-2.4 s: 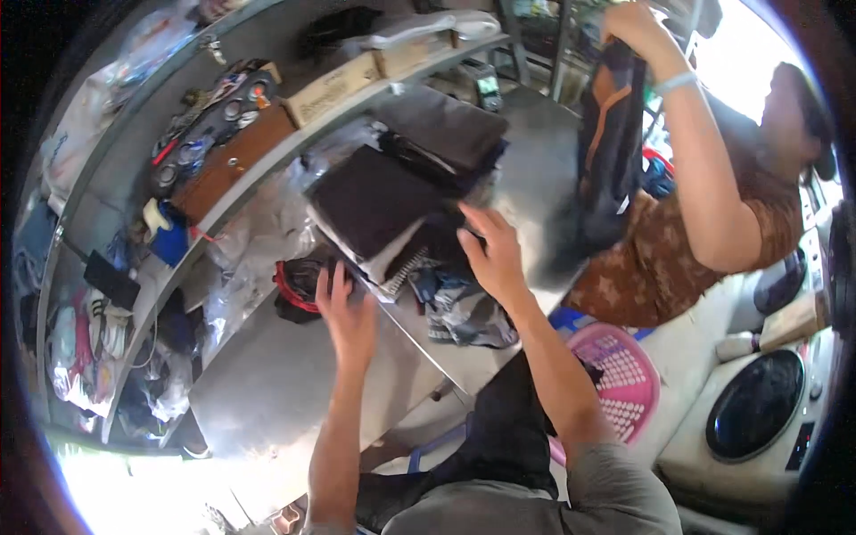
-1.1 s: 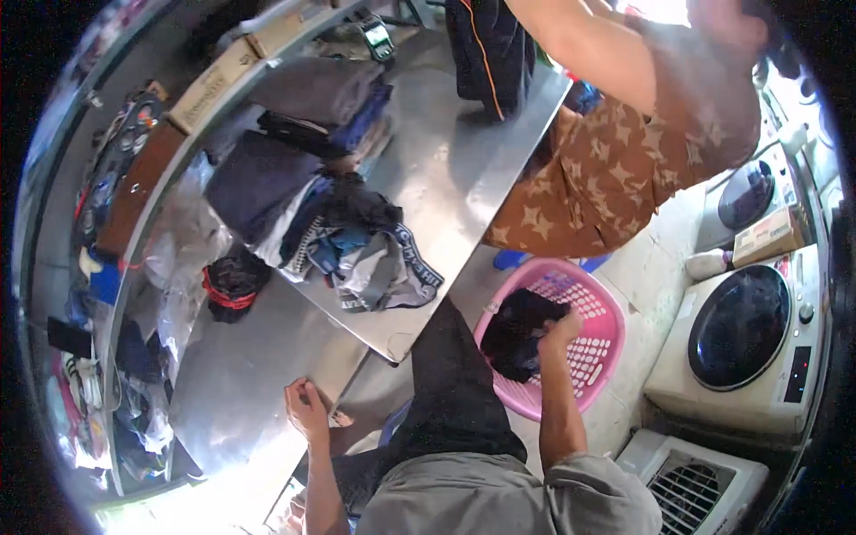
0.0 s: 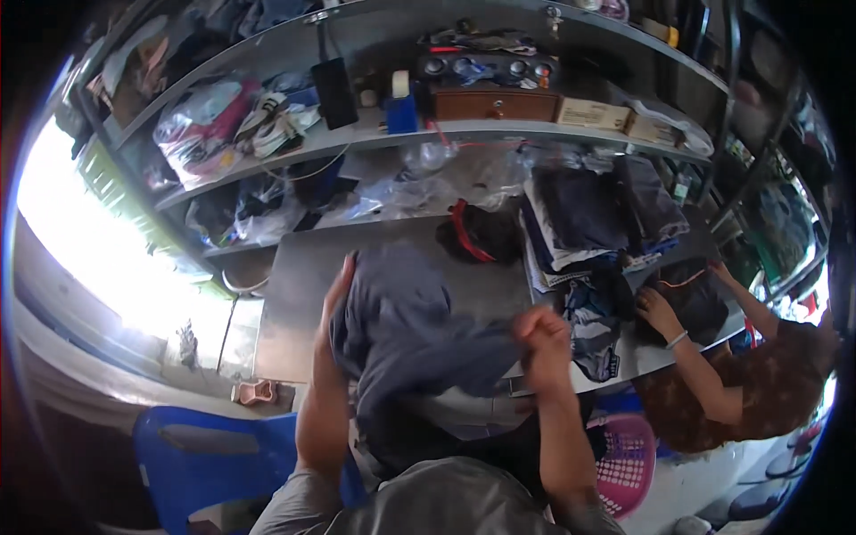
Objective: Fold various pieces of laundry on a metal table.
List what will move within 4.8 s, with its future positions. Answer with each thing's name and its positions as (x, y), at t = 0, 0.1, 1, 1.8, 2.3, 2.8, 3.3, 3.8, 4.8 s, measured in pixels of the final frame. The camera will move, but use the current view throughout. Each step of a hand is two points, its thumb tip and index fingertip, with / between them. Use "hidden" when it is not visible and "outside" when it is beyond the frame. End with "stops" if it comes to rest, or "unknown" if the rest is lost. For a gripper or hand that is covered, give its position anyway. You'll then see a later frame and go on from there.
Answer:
grey-blue T-shirt: (408, 328) (435, 319) (429, 311) (352, 320) (360, 322) (414, 298) (407, 331) (409, 326) (436, 346)
left hand: (341, 256)/(389, 249) (336, 261)/(365, 266) (376, 341)/(369, 339) (313, 331)/(298, 330) (290, 314)/(285, 315) (216, 297)/(219, 294) (286, 314)/(288, 303) (281, 293)/(278, 287) (314, 384)/(310, 385)
right hand: (517, 330)/(523, 329) (541, 305)/(544, 305) (487, 341)/(489, 339) (420, 342)/(414, 323) (427, 300)/(437, 292) (522, 246)/(517, 249) (470, 320)/(479, 310) (512, 335)/(514, 329) (559, 365)/(562, 363)

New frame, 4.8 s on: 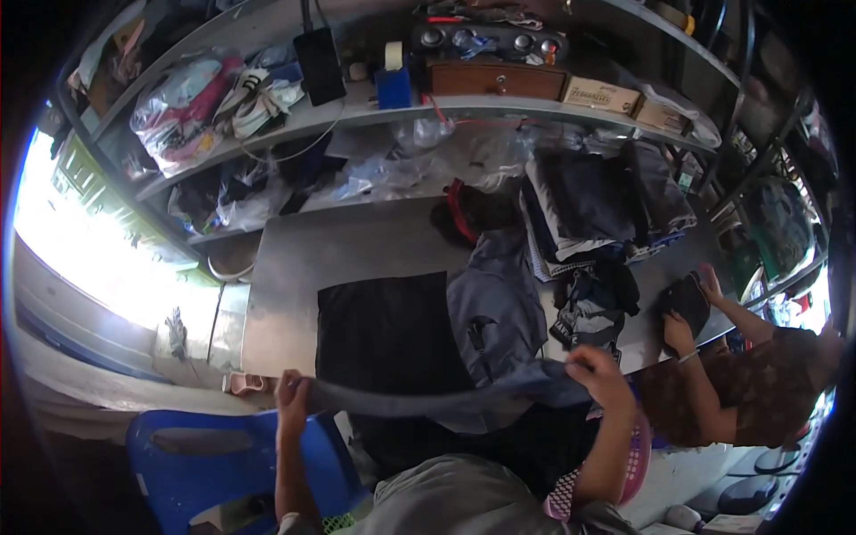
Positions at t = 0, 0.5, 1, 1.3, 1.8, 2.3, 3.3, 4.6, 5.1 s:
grey-blue T-shirt: (435, 341) (419, 327) (418, 334) (436, 264) (390, 325) (393, 325) (390, 318) (436, 319) (470, 304)
left hand: (307, 381)/(303, 382) (312, 305)/(310, 300) (310, 302)/(307, 300) (292, 250)/(284, 236) (290, 354)/(295, 333) (336, 311)/(326, 286) (325, 315)/(307, 302) (378, 339)/(358, 331) (507, 333)/(501, 316)
right hand: (565, 368)/(568, 365) (501, 230)/(501, 225) (506, 311)/(502, 300) (598, 270)/(599, 250) (431, 386)/(427, 356) (480, 321)/(490, 292) (445, 346)/(445, 317) (444, 390)/(440, 366) (446, 400)/(444, 371)

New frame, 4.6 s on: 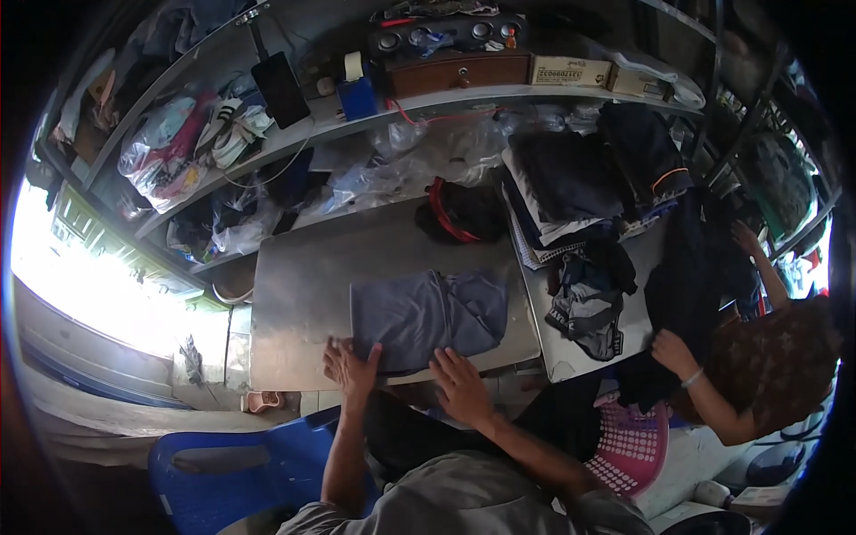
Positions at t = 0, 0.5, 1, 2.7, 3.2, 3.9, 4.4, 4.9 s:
grey-blue T-shirt: (428, 318) (458, 300) (458, 301) (566, 168) stops
blue boxer briefs: hidden hidden hidden (549, 439) (644, 287) (600, 279) stops
left hand: (373, 345)/(353, 339) (497, 325)/(490, 309) (465, 313)/(454, 281) (497, 348)/(502, 334) (510, 347)/(513, 334) (502, 311)/(489, 315) (495, 312)/(482, 321) (502, 318)/(491, 324)
right hand: (442, 388)/(434, 365) (447, 398)/(440, 370) (480, 305)/(479, 277) (569, 436)/(566, 432) (688, 260)/(692, 231) (414, 477)/(390, 450) (585, 427)/(577, 423) (569, 436)/(574, 438)

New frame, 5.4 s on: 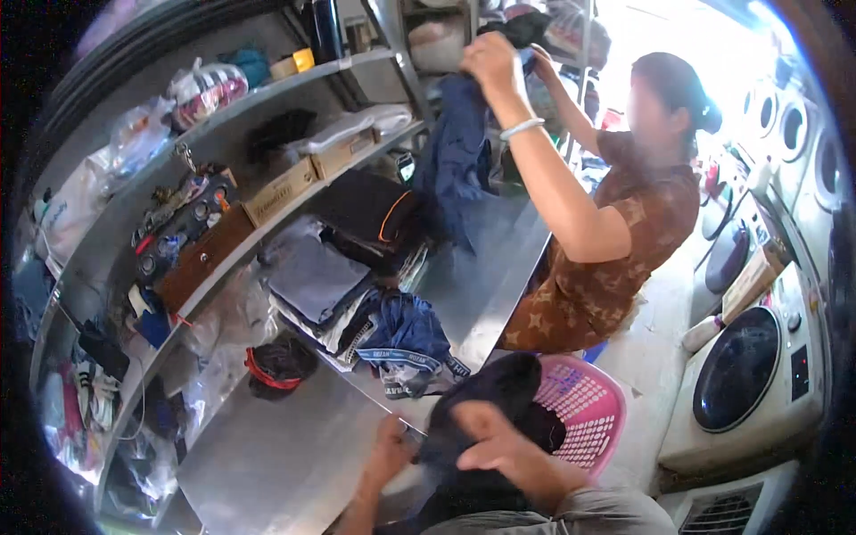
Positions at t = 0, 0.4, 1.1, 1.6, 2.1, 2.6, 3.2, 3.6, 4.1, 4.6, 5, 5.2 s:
dark navy shirt: (479, 412) (315, 466) (277, 461) stops
left hand: (392, 438)/(393, 435) (286, 480)/(293, 456) (290, 483)/(279, 489) (294, 483)/(280, 487) (292, 484)/(278, 488) (293, 484)/(277, 487) (294, 482)/(282, 486) (295, 483)/(281, 485) (294, 483)/(279, 486) (293, 476)/(276, 478) (293, 489)/(278, 493) (295, 480)/(282, 483)
right hand: (456, 460)/(474, 436) (370, 484)/(350, 453) (351, 455)/(336, 430) (355, 458)/(343, 435) (354, 458)/(342, 436) unknown

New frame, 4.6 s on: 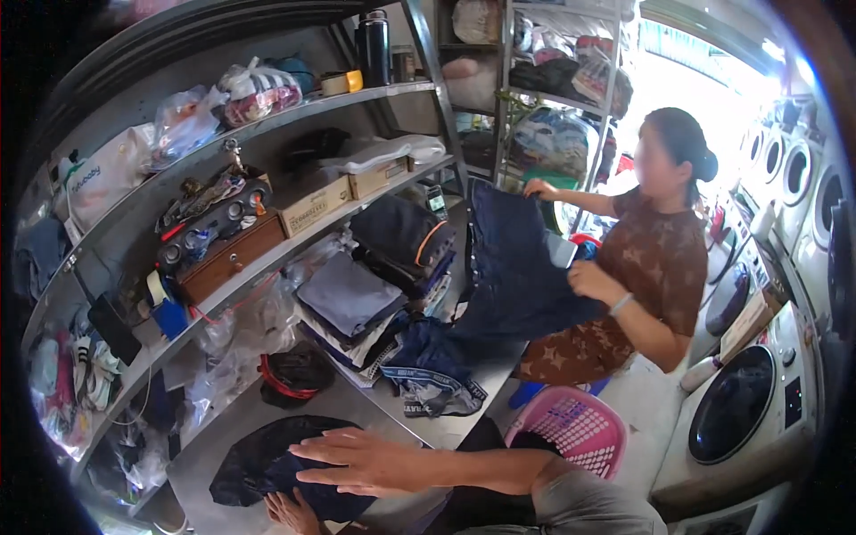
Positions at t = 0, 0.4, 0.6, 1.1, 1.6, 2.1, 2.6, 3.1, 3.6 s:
dark navy shirt: (285, 463) (285, 463) (285, 463) (293, 486) (243, 486) (276, 490) (269, 488) (214, 514) (286, 486)
left hand: (297, 488)/(278, 488) (295, 501)/(278, 503) (299, 492)/(284, 494) (319, 522)/(304, 518) (151, 502)/(143, 496) (246, 516)/(228, 505) outside outside (302, 520)/(277, 511)
right hand: (344, 493)/(298, 471) (340, 491)/(322, 445) (376, 493)/(357, 458) (396, 486)/(375, 476) (293, 396)/(283, 381) (315, 399)/(308, 383) (337, 469)/(332, 464) (237, 352)/(232, 347) (364, 463)/(351, 440)

